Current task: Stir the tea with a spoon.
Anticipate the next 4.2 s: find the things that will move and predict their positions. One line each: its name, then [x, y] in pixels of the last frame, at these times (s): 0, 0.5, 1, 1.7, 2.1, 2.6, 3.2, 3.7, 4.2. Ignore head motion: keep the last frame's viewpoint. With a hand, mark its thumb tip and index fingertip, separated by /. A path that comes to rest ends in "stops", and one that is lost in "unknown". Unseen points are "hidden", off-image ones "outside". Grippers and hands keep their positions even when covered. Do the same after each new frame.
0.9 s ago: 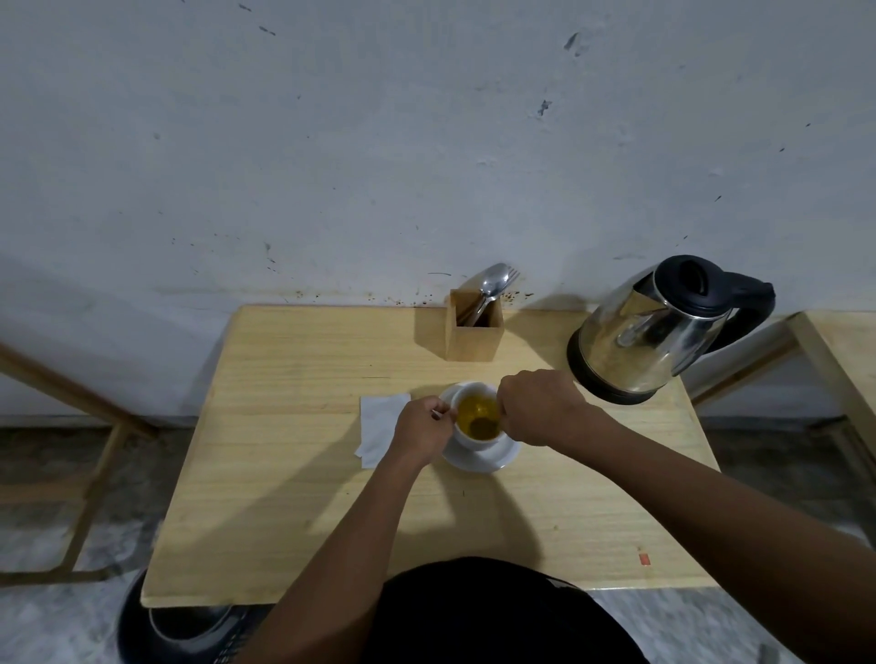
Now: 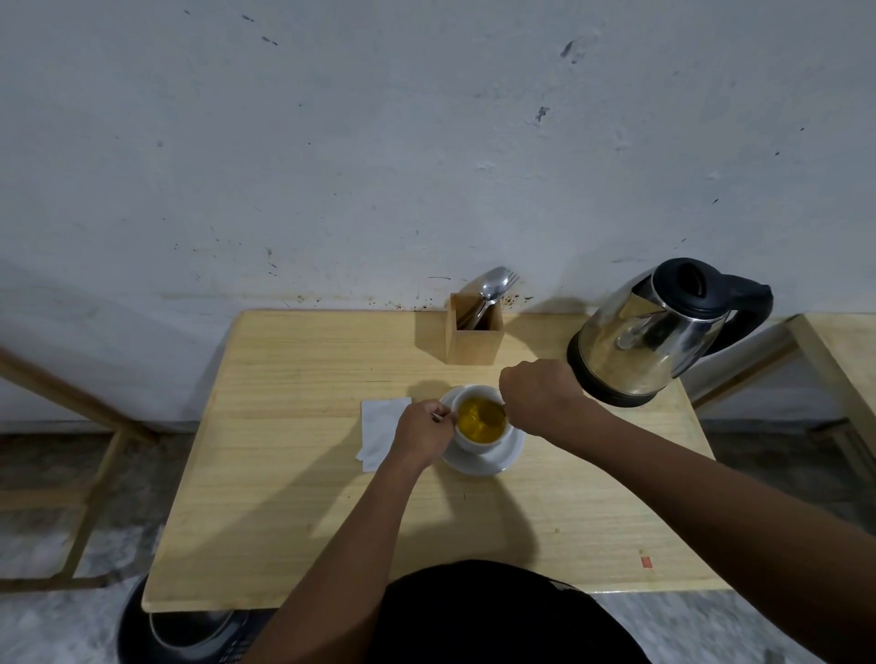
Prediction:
metal spoon: [495, 408] [497, 415] [497, 406] [527, 428] [526, 419] [526, 424] [527, 419] [556, 430] [542, 426]
right hand: [510, 390]/[515, 385] [514, 388]/[516, 387] [522, 398]/[522, 406] [554, 450]/[543, 431] [548, 448]/[541, 429] [550, 452]/[544, 433] [555, 444]/[543, 440] [573, 452]/[560, 458] [554, 448]/[550, 457]

